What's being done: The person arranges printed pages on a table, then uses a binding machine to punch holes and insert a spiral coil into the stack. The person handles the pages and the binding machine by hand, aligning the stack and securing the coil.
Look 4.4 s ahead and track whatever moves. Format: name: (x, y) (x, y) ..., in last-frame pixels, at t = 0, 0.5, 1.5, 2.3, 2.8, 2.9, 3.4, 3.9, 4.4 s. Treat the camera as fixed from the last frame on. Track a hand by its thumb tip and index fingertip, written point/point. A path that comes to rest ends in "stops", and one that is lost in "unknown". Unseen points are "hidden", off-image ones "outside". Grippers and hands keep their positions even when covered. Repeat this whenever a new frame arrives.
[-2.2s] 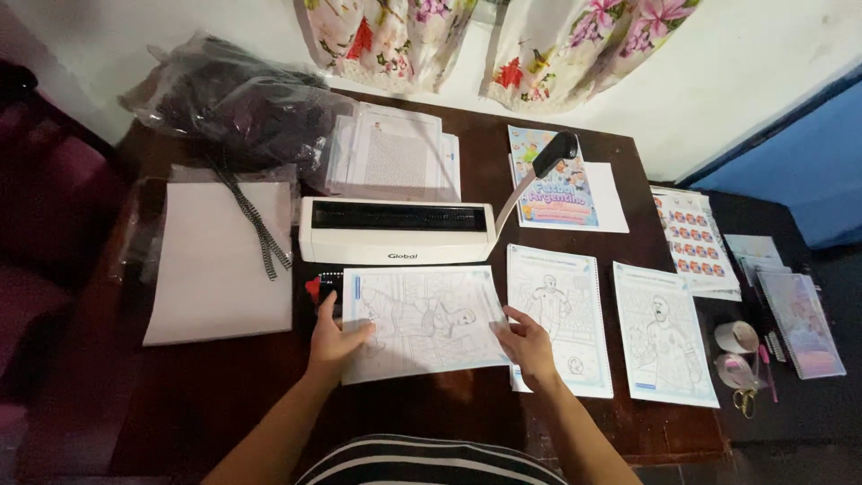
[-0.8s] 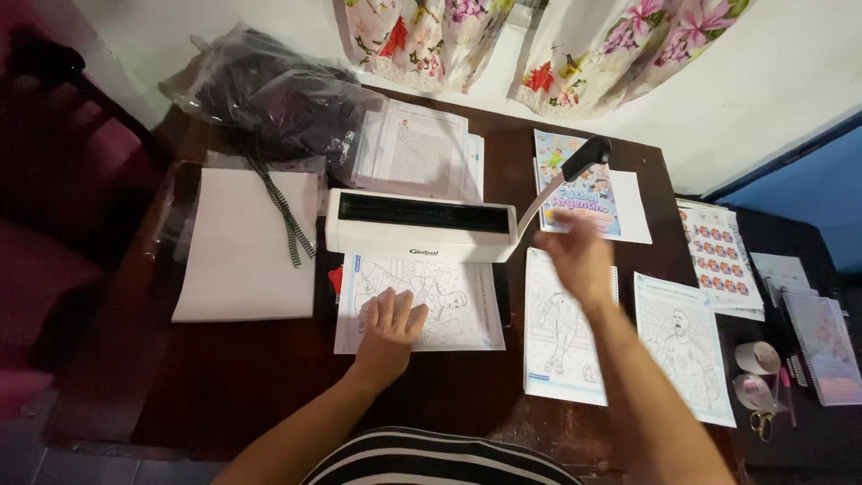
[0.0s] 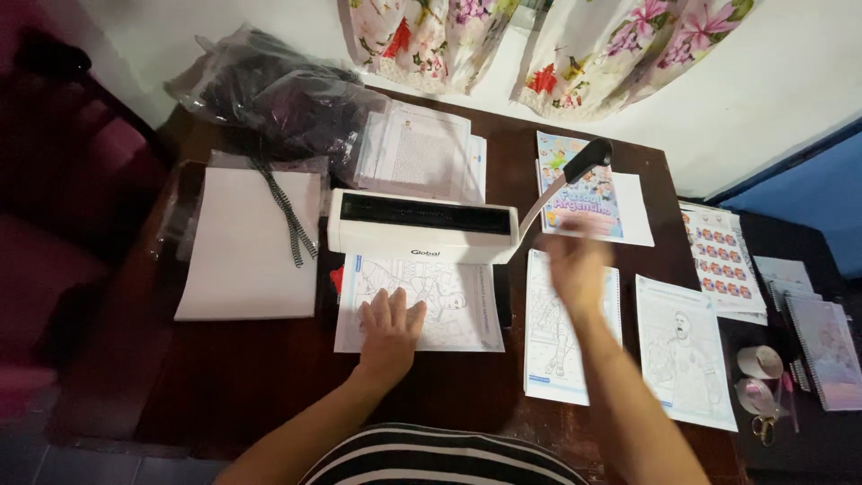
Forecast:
coloring pages with standing footballer: (420, 304) (419, 304) (414, 307) (440, 323) (539, 329) (532, 332) (544, 343) (566, 338) (566, 338)
coloring pages with shouting footballer: (684, 350) (684, 350) (684, 350) (684, 350) (684, 350) (684, 350) (689, 362) (772, 310) (560, 291)
binding machine lever with black grip: (566, 178) (566, 178) (527, 332) (560, 182) stops
left hand: (409, 331)/(419, 302) (408, 329)/(419, 302) (403, 327)/(414, 303) (412, 353)/(423, 338) (513, 333)/(503, 316) (504, 335)/(493, 317) (511, 341)/(494, 302) (611, 370)/(590, 351) (479, 289)/(475, 273)
right hand: (551, 238)/(561, 227) (494, 301)/(500, 294) (521, 365)/(540, 329) (622, 317)/(638, 296) (678, 387)/(716, 388) (670, 381)/(709, 387) (684, 384)/(705, 383) (720, 363)/(730, 373) (646, 306)/(663, 277)

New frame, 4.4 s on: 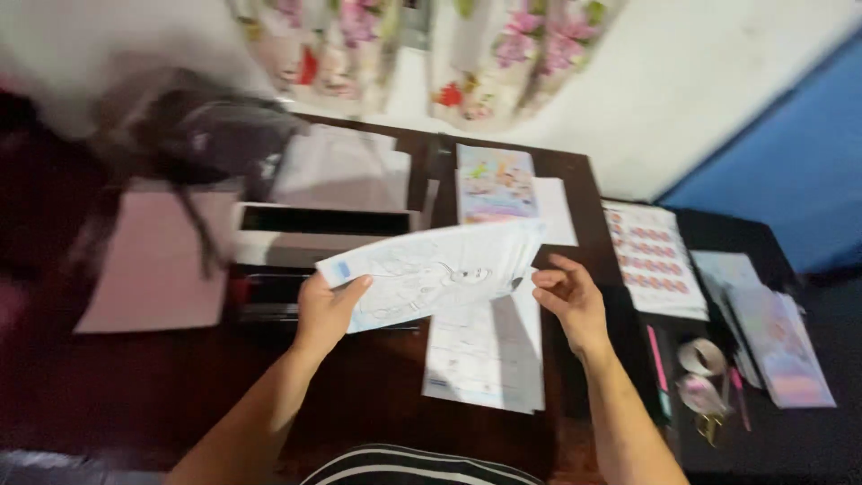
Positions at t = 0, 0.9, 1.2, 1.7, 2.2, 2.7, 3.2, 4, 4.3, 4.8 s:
coloring pages with shouting footballer: (434, 275) (341, 273) (352, 273) (338, 323) (338, 309) (322, 307) (319, 306) (320, 315) (319, 313) (311, 304)
binding machine lever with black grip: (435, 175) (435, 175) (435, 175) (435, 175) (435, 175) (435, 175) (435, 175) (442, 177) (477, 242) (436, 326)
left hand: (367, 280)/(366, 266) (302, 274)/(298, 263) (304, 285)/(298, 267) (300, 348)/(288, 317) (299, 326)/(272, 300) (309, 371)/(293, 324) (333, 337)/(341, 311) (333, 350)/(350, 314) (336, 345)/(349, 315) (332, 339)/(344, 312)
right hand: (539, 291)/(553, 261) (415, 292)/(416, 284) (413, 308)/(413, 309) (421, 351)/(443, 326) (416, 329)/(435, 310) (410, 333)/(430, 310) (403, 332)/(419, 308) (437, 143)/(456, 132) (472, 262)/(482, 252) (431, 355)/(446, 319)

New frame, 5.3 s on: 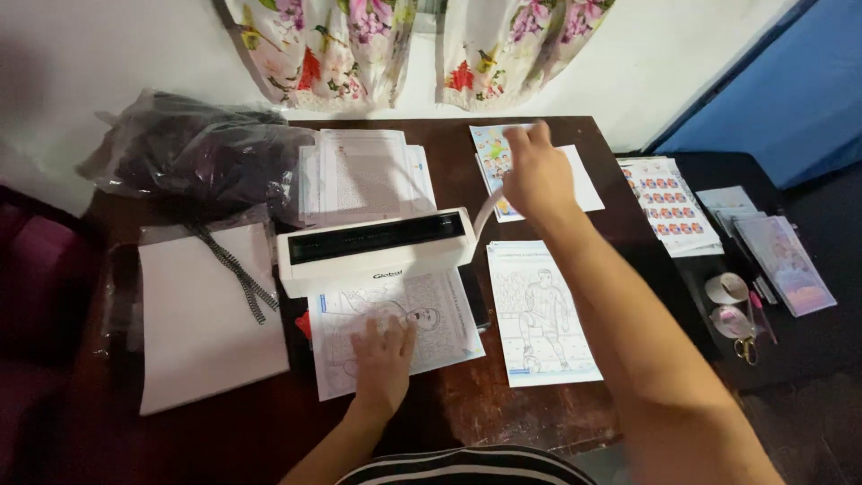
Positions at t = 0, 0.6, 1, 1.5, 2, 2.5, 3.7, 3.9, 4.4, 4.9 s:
coloring pages with shouting footballer: (396, 331) (424, 343) (573, 302) (556, 324) (534, 367) hidden hidden hidden hidden hidden
punched page stack with colorful cover: hidden hidden hidden hidden hidden (564, 275) (504, 342) (493, 349) (437, 285) (421, 293)
black back cover sheet: (647, 303) (647, 303) (647, 303) (634, 313) (566, 304) (533, 323) hidden hidden hidden hidden
binding machine lever with black grip: (504, 191) (505, 172) stops
left hand: (401, 358)/(411, 322) (416, 376)/(421, 349) (500, 317)/(481, 303) (498, 326)/(469, 302) (482, 332)/(458, 325) (497, 334)/(474, 322) (445, 357)/(448, 352) (436, 364)/(435, 354) (368, 297)/(366, 285) (359, 298)/(353, 284)
right hand: (517, 171)/(509, 136) (592, 316)/(599, 285) (679, 344)/(705, 332) (678, 351)/(697, 345) (558, 370)/(560, 362) (567, 307)/(591, 293) (529, 391)/(518, 376) (530, 405)/(531, 372) (499, 295)/(497, 288) (476, 305)/(478, 292)

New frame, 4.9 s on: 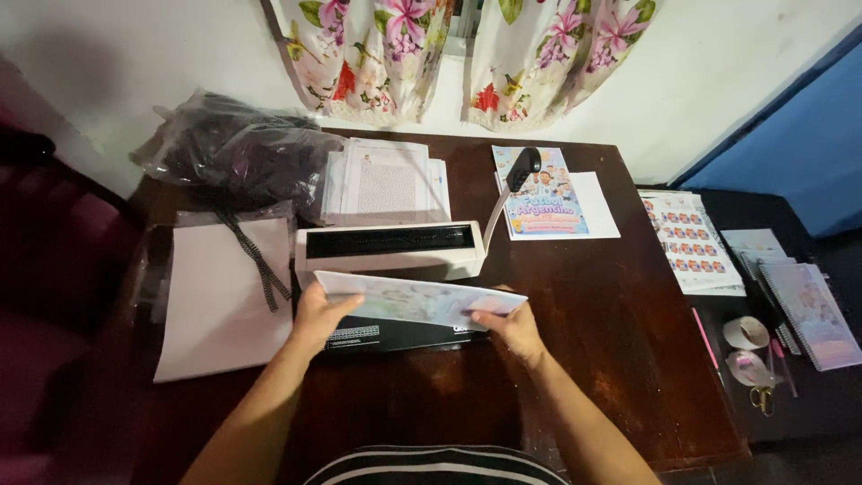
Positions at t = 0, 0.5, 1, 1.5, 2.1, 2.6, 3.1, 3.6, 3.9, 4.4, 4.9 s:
punched page stack with colorful cover: (420, 300) (421, 292) (419, 290) (422, 286) (390, 243) (389, 246) (432, 289) (429, 306) (403, 253) (383, 234) (385, 237)
left hand: (360, 300)/(355, 285) (357, 297)/(354, 282) (357, 301)/(354, 284) (356, 303)/(346, 284) (312, 283)/(307, 256) (312, 287)/(312, 271) (363, 290)/(354, 279) (360, 308)/(348, 299) (322, 278)/(314, 254) (314, 250)/(310, 232) (314, 249)/(303, 225)
right hand: (473, 317)/(477, 304) (467, 312)/(470, 299) (466, 314)/(470, 300) (469, 316)/(471, 300) (443, 298)/(443, 292) (440, 303)/(440, 291) (481, 316)/(482, 305) (478, 320)/(483, 315) (455, 308)/(455, 302) (435, 280)/(433, 272) (436, 279)/(434, 273)

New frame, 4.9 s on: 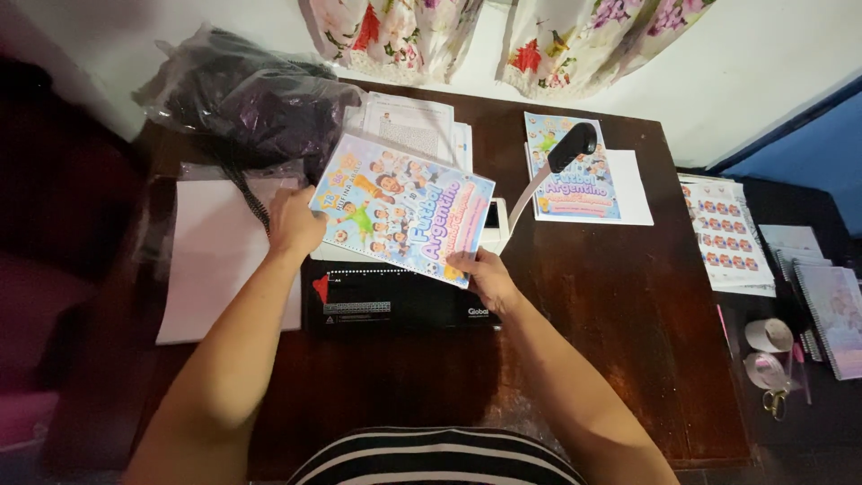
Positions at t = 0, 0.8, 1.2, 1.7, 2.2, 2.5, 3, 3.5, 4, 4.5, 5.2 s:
black spiral coil: (252, 199) (252, 199) (235, 216) (387, 247) (444, 231) (504, 298) (531, 286) (540, 325) (479, 318) (498, 349) (501, 330)
black spiral coil: (256, 207) (256, 207) (243, 223) (409, 239) (421, 228) (415, 242) (320, 231) (242, 251) stops
left hand: (324, 215)/(314, 189) (276, 219)/(249, 220) (250, 237)/(251, 233) (397, 351)/(389, 329) (462, 306)/(452, 293) (449, 301)/(460, 287) (315, 253)/(346, 248) (239, 226)/(238, 224) (381, 303)/(383, 268) (422, 328)/(428, 305) (432, 320)/(435, 316)
right hand: (452, 258)/(449, 250) (496, 351)/(494, 355) (479, 366)/(480, 361) (393, 312)/(402, 295) (454, 329)/(468, 320) (466, 318)/(466, 310) (536, 290)/(530, 275) (563, 348)/(558, 337) (512, 345)/(506, 332) (524, 366)/(516, 355) (476, 332)/(476, 322)

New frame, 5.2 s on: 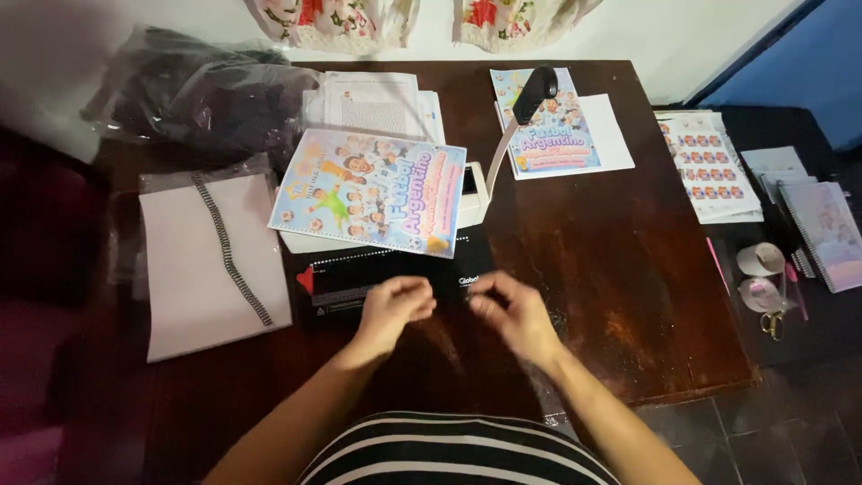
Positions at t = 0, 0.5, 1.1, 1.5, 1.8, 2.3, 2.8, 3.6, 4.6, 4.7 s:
black spiral coil: (496, 299) (507, 289) (507, 275) (504, 275) (507, 280) (512, 287) (509, 287) (507, 291) (510, 303) (510, 304)
left hand: (428, 295)/(431, 292) (428, 256)/(429, 254) (431, 255)/(432, 255) (432, 258)/(433, 257) (431, 258)/(432, 258) (432, 259)/(432, 258) (431, 260)/(432, 259) (427, 258)/(428, 256) stops
right hand: (472, 303)/(472, 293) (454, 263)/(455, 255) (452, 261)/(455, 252) (448, 262)/(451, 255) (449, 264)/(452, 256) (448, 271)/(451, 263) (446, 268)/(446, 266) (444, 265)/(446, 268) (443, 265)/(445, 279) (445, 263)/(446, 281)

